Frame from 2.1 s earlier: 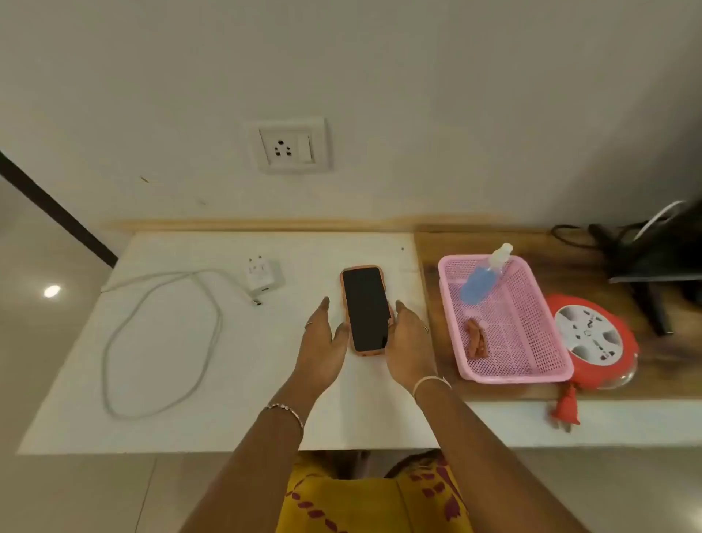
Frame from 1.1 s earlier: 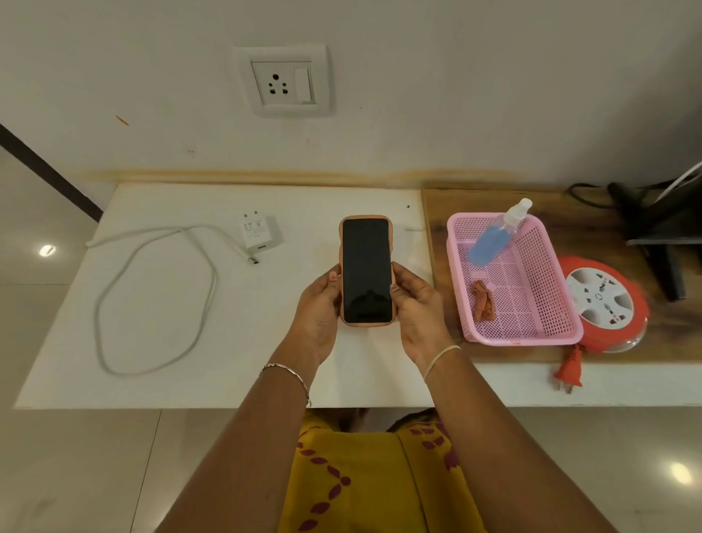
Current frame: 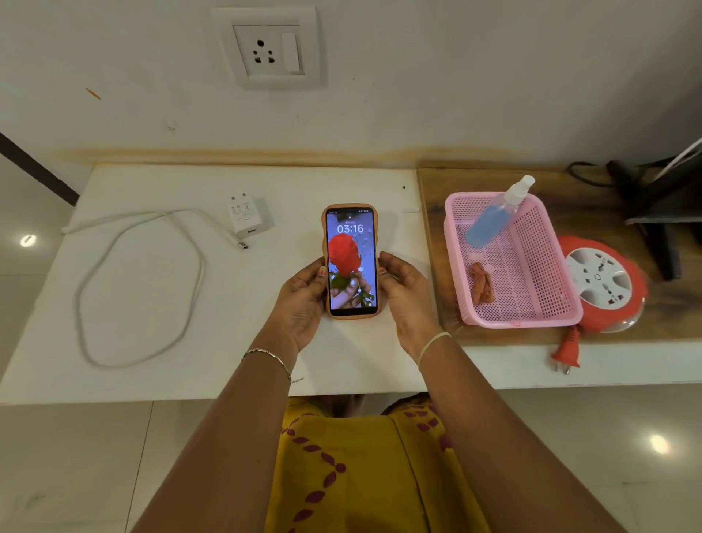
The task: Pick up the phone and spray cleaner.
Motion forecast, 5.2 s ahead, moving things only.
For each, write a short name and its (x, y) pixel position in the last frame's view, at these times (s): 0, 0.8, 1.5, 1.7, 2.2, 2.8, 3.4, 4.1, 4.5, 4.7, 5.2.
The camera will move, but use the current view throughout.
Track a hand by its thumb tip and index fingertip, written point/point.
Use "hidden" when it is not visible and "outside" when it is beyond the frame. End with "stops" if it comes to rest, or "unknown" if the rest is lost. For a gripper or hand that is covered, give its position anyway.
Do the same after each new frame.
spray bottle of blue cleaner: (497, 215) (503, 211) (487, 192) (451, 196) (404, 251) (374, 270) (369, 267) (367, 268) (378, 268) (386, 278) (386, 299)
right hand: (377, 269)/(376, 257) (482, 214)/(556, 175) (473, 194)/(528, 145) (440, 198)/(491, 147) (392, 255)/(421, 201) (355, 265)/(364, 214) (348, 253)/(355, 207) (345, 256)/(354, 210) (359, 256)/(367, 208) (366, 266)/(375, 221) (363, 284)/(377, 241)

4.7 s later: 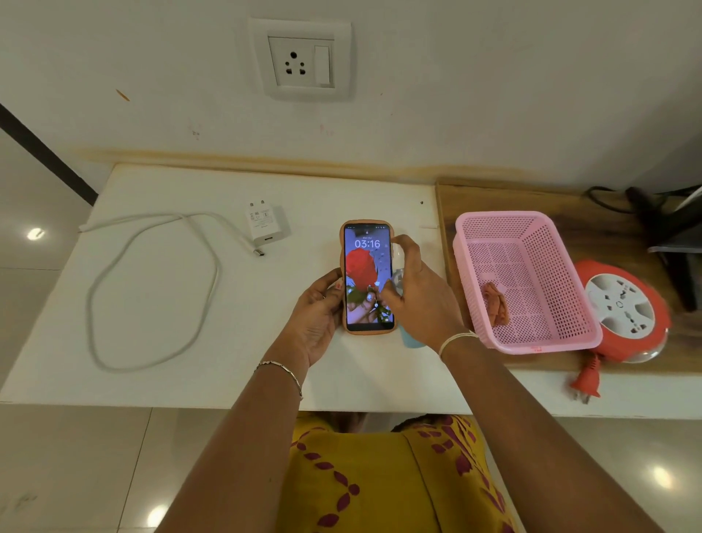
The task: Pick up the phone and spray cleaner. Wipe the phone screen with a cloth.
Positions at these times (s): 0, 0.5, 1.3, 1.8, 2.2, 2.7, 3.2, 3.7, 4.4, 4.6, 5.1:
spray bottle of blue cleaner: (404, 295) (403, 316) (404, 337) (428, 285) (503, 217) (511, 231) stops
small orange cloth: (495, 304) (495, 304) (495, 304) (495, 304) (495, 304) (495, 304) (495, 304) (496, 297) (358, 316) (362, 322) (367, 249)
right hand: (384, 281)/(396, 237) (380, 299)/(397, 257) (382, 319)/(398, 278) (413, 263)/(447, 223) (514, 186)/(568, 153) (505, 221)/(560, 186) (493, 225)/(558, 196) (484, 290)/(490, 277) (373, 331)/(355, 314) (378, 334)/(361, 318) (380, 257)/(366, 244)

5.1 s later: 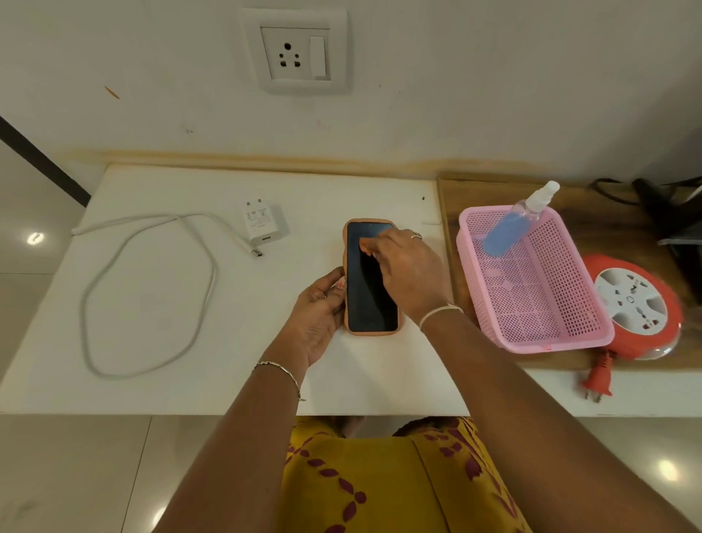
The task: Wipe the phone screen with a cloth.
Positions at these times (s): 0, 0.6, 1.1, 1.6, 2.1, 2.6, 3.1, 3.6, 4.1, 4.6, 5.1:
small orange cloth: (369, 246) (369, 288) (369, 227) (384, 225) (353, 263) (355, 315) (361, 329) (385, 307) (386, 231) (366, 324) (360, 283)
right hand: (381, 255)/(367, 242) (380, 309)/(370, 288) (381, 235)/(373, 225) (393, 232)/(388, 219) (368, 273)/(355, 264) (371, 332)/(353, 315) (379, 356)/(358, 333) (396, 330)/(383, 307) (401, 247)/(390, 231) (383, 340)/(365, 322) (370, 305)/(362, 284)

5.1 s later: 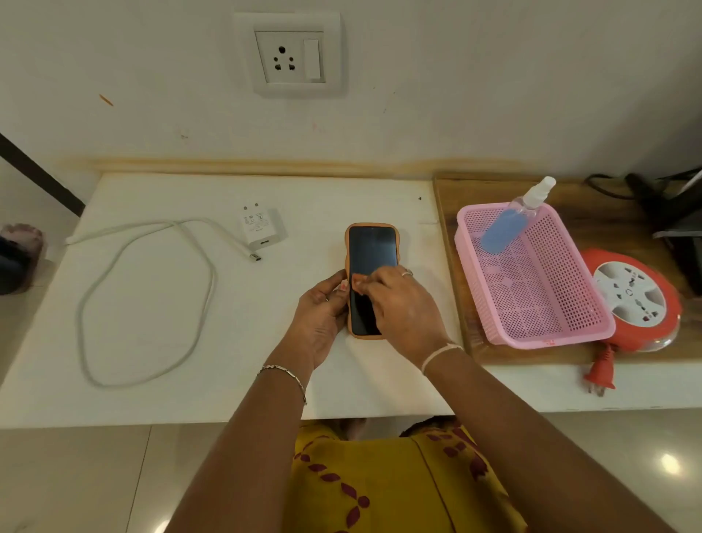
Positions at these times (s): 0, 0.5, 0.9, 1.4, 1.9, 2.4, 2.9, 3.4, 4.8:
small orange cloth: (360, 284) (383, 229) (354, 229) (353, 279) (353, 329) (379, 332) (378, 274) (382, 231) (354, 332)
right hand: (370, 306)/(361, 285) (394, 240)/(388, 227) (371, 236)/(356, 232) (367, 298)/(356, 288) (367, 353)/(349, 332) (397, 354)/(380, 336) (390, 291)/(378, 274) (397, 242)/(386, 227) (370, 360)/(353, 335)

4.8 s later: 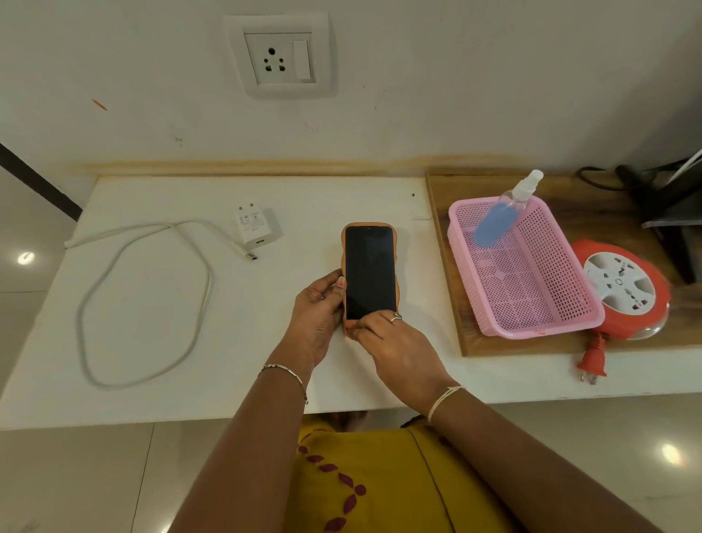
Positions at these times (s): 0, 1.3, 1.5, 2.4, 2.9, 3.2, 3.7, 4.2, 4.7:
small orange cloth: (351, 327) (357, 243) (360, 263) (368, 240) (357, 329) (356, 287) (362, 228) (345, 251) (347, 272)
right hand: (367, 355)/(349, 330) (375, 264)/(359, 245) (382, 284)/(363, 265) (385, 255)/(367, 236) (375, 354)/(355, 329) (371, 317)/(358, 289) (379, 244)/(365, 227) (358, 278)/(346, 255) (354, 308)/(349, 279)

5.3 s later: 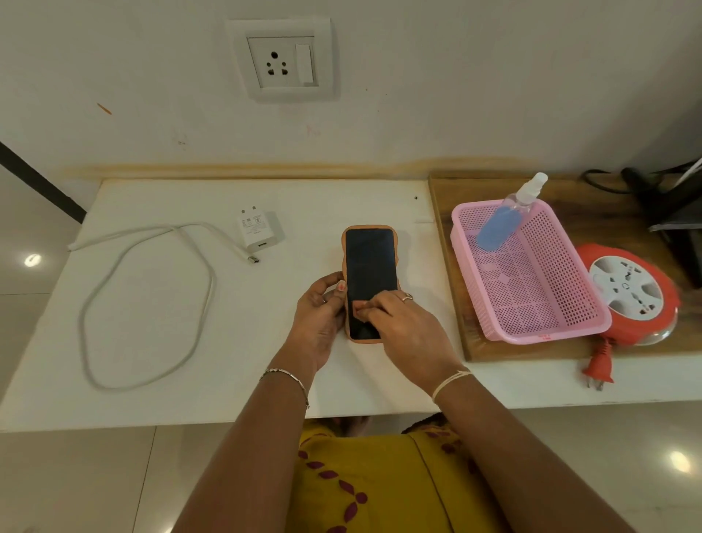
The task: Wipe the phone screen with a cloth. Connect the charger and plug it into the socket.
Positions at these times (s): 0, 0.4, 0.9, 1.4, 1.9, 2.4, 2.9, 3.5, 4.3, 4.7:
smartphone in orange case: (371, 284) (370, 283) (371, 283) (367, 285) (361, 288) stops
small orange cloth: (361, 310) (357, 324) (426, 291) (431, 297) (436, 303) stops
white charger adapter: (256, 229) (256, 229) (256, 229) (256, 229) (256, 229) (256, 229) (256, 229) (256, 229) (251, 222) (284, 219)
left hand: (345, 285)/(349, 274) (343, 285)/(346, 274) (344, 286)/(346, 275) (342, 288)/(344, 278) (338, 283)/(341, 281) (342, 288)/(337, 290) (340, 292)/(331, 290) (242, 292)/(249, 259) (224, 286)/(222, 254) (226, 287)/(238, 237)
right hand: (379, 334)/(362, 313) (374, 352)/(357, 327) (431, 309)/(427, 293) (401, 295)/(400, 279) (390, 295)/(391, 281) (385, 294)/(386, 279) (384, 296)/(382, 280) (304, 257)/(316, 231) (236, 234)/(262, 225) (268, 205)/(289, 211)

